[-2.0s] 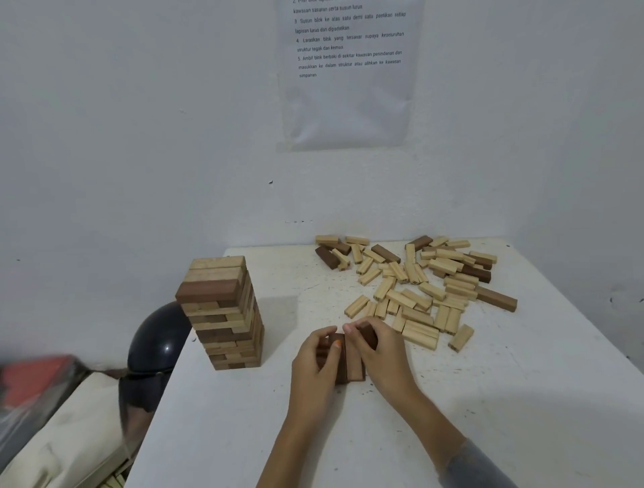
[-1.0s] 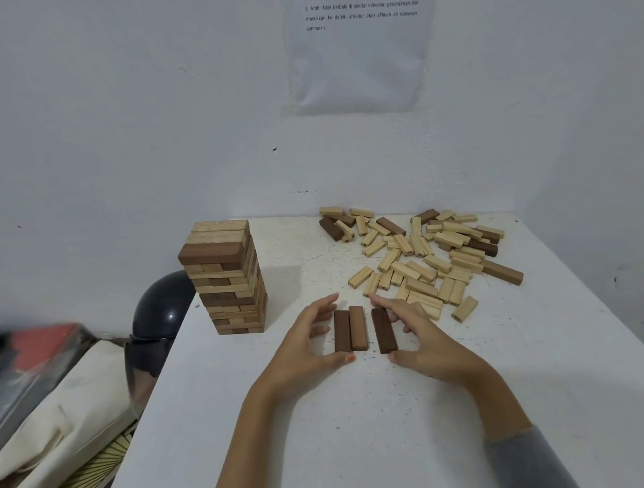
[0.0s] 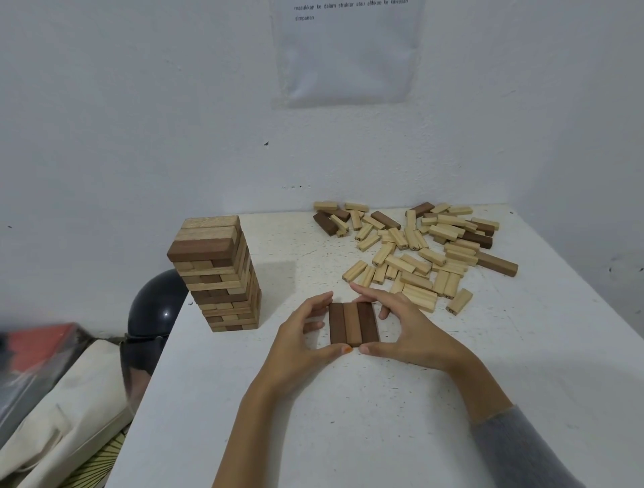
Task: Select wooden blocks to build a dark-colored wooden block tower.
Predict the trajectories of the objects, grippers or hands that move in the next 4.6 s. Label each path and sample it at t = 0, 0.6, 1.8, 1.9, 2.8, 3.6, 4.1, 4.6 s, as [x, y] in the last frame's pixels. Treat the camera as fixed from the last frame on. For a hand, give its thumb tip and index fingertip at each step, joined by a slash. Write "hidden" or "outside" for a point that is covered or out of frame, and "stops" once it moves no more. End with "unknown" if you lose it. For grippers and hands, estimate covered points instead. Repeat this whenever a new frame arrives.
dark brown wooden block: [337, 323] [337, 323] [334, 288] [329, 271] [187, 219] [182, 230] stops
medium brown wooden block: [352, 323] [352, 323] [352, 287] [348, 271] [206, 217] [200, 228] stops
dark brown wooden block: [368, 322] [367, 322] [370, 287] [368, 271] [229, 216] [221, 226] stops
left hand: [350, 347]/[333, 293] [351, 346]/[332, 294] [347, 314]/[328, 253] [342, 298]/[323, 235] [192, 245]/[179, 189] [187, 251]/[177, 202] [137, 202]/[168, 199] [154, 208]/[187, 201]
right hand: [358, 347]/[352, 282] [355, 348]/[352, 284] [358, 318]/[354, 246] [354, 304]/[351, 229] [207, 246]/[206, 173] [191, 252]/[200, 187] [240, 219]/[246, 195] [211, 202]/[240, 194]

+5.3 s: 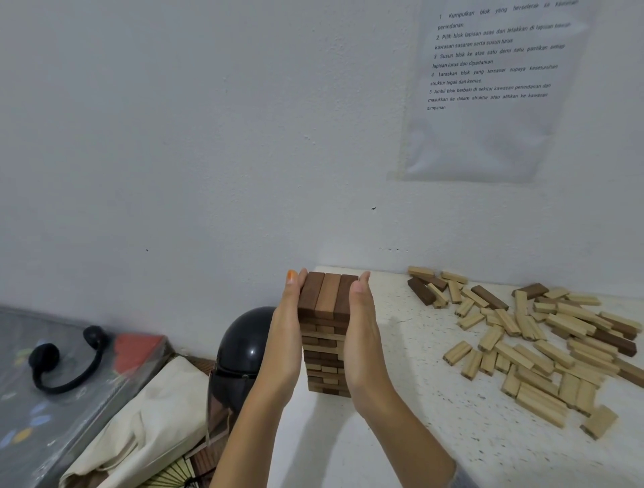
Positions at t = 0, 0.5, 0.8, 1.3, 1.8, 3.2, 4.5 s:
dark brown wooden block: [421, 292] [421, 292] [421, 292] [421, 292] [420, 289] [564, 321] [510, 385]
medium brown wooden block: [489, 297] [489, 297] [489, 297] [489, 297] [482, 295] hidden [535, 391]
light brown wooden block: [619, 328] [619, 328] [619, 328] [619, 328] [619, 328] [616, 323] [568, 384]
left hand: [297, 273]/[312, 262] [323, 231]/[328, 198] [466, 245]/[468, 219] [445, 297]/[450, 288] [431, 284]/[418, 271] [568, 310]/[575, 296] [506, 367]/[516, 351]
right hand: [355, 277]/[362, 259] [428, 257]/[426, 231] [498, 271]/[487, 247] [501, 301]/[491, 292] [476, 297]/[472, 283] [624, 331]/[621, 321] [539, 360]/[529, 352]

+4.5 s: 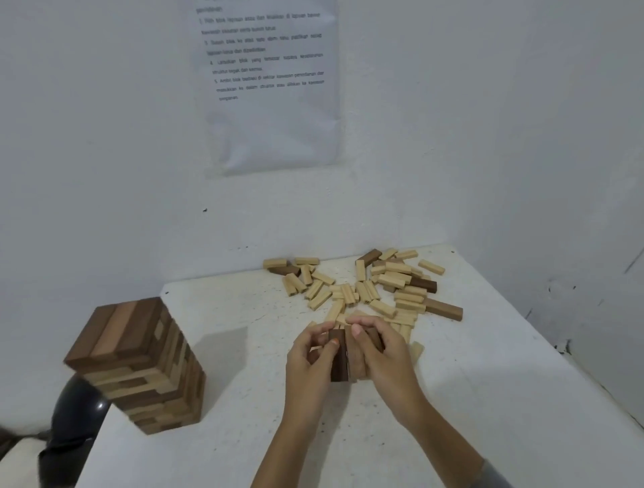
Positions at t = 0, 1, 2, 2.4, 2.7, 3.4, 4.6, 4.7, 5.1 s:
dark brown wooden block: [338, 355] [290, 420] [298, 415] [315, 414] [315, 410] [315, 408] [314, 410] [314, 411] [312, 394]
medium brown wooden block: [354, 354] [308, 400] [305, 396] [309, 398] [312, 391] [312, 389] [311, 392] [311, 392] [308, 374]
light brown wooden block: [373, 340] [329, 396] [314, 385] [314, 382] [309, 377] [309, 376] [307, 378] [307, 378] [305, 359]
left hand: [332, 340]/[337, 323] [275, 403]/[282, 380] [294, 402]/[272, 361] [294, 429]/[258, 368] [299, 428]/[274, 366] [294, 431]/[274, 369] [303, 423]/[305, 391] [306, 425]/[301, 397] [308, 412]/[288, 376]
right hand: [354, 326]/[346, 321] [333, 375]/[323, 354] [297, 431]/[303, 360] [318, 420]/[340, 349] [327, 415]/[338, 366] [332, 414]/[342, 369] [325, 417]/[312, 386] [325, 418]/[312, 387] [329, 402]/[310, 352]

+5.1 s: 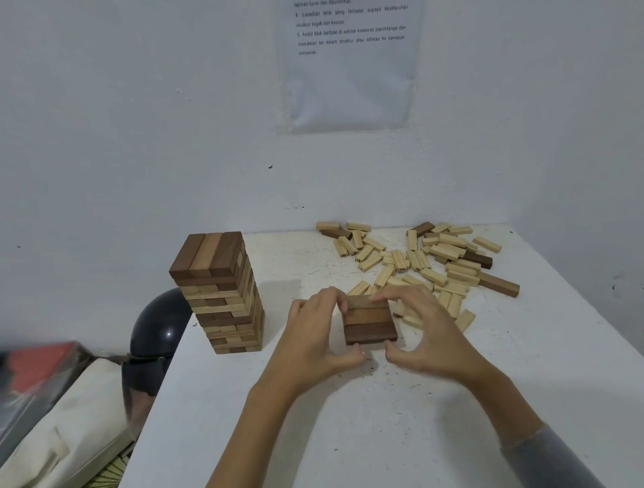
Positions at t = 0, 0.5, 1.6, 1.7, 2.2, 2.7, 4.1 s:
dark brown wooden block: [370, 333] [337, 249] [205, 256] stops
medium brown wooden block: [367, 316] [335, 229] [213, 243] stops
light brown wooden block: [365, 302] [333, 213] [215, 231] stops
left hand: [365, 348]/[349, 314] [325, 261]/[307, 222] [180, 265]/[162, 228] [181, 266]/[162, 227] [130, 214]/[150, 199] [151, 229]/[196, 220] [148, 157]/[183, 131]
right hand: [385, 342]/[370, 297] [354, 265]/[338, 208] [211, 265]/[219, 207] [211, 265]/[218, 209] [232, 237]/[247, 199] [210, 223]/[239, 208] [322, 187]/[313, 165]

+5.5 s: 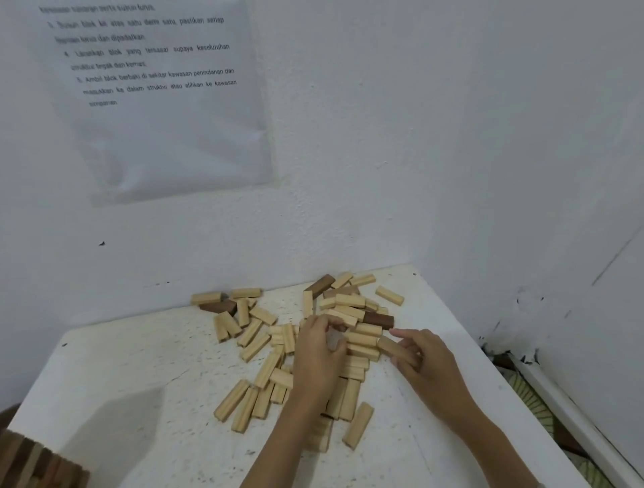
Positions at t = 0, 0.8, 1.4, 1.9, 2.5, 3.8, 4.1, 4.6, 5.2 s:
light brown wooden block: [397, 351] [402, 329] [406, 298] [368, 275] [359, 281] [239, 446] [226, 472] [229, 487] outside
dark brown wooden block: [378, 320] [372, 319] [389, 297] hidden hidden outside outside stops
light brown wooden block: hidden [322, 334] [287, 325] [290, 321] [291, 328] outside outside outside outside
left hand: [343, 337]/[346, 324] [338, 328]/[331, 312] [293, 292]/[290, 283] [281, 295]/[294, 292] [284, 309]/[293, 301] [188, 458]/[195, 443] [172, 480]/[177, 469] outside/[183, 474] outside/[185, 481]
right hand: [394, 357]/[387, 332] [383, 331]/[387, 318] [394, 276]/[386, 278] [345, 286]/[347, 274] [339, 295]/[347, 287] [214, 451]/[208, 437] [195, 481]/[197, 463] [244, 459]/[212, 455] outside/[214, 453]

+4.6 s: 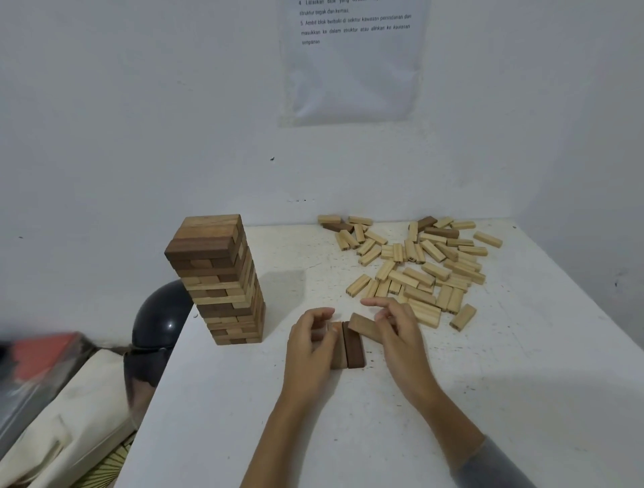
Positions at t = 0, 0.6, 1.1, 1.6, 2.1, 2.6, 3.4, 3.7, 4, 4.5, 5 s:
light brown wooden block: [367, 328] [373, 336] [371, 336] [372, 339] [371, 340] [371, 340] [371, 340] [376, 315] [376, 245] [243, 211] [217, 222]
dark brown wooden block: [353, 345] [354, 344] [354, 343] [356, 340] [355, 341] [355, 341] [356, 342] [359, 317] [356, 247] [220, 214] [194, 224]
light brown wooden block: [338, 346] [337, 345] [338, 344] [340, 340] [340, 340] [339, 342] [341, 342] [341, 317] [332, 248] [193, 216] [171, 224]
left hand: [337, 325]/[339, 310] [352, 370]/[343, 311] [353, 371]/[343, 313] [353, 365]/[347, 304] [354, 366]/[347, 306] [354, 366]/[347, 307] [355, 368]/[349, 307] [354, 344]/[349, 275] [352, 286]/[347, 190] [213, 244]/[208, 158] [184, 246]/[189, 180]
right hand: [381, 311]/[360, 302] [361, 333]/[356, 306] [365, 339]/[351, 307] [360, 363]/[353, 294] [355, 371]/[356, 290] [361, 366]/[358, 291] [361, 368]/[359, 296] [369, 346]/[362, 270] [366, 284]/[361, 188] [228, 251]/[220, 155] [191, 247]/[199, 172]

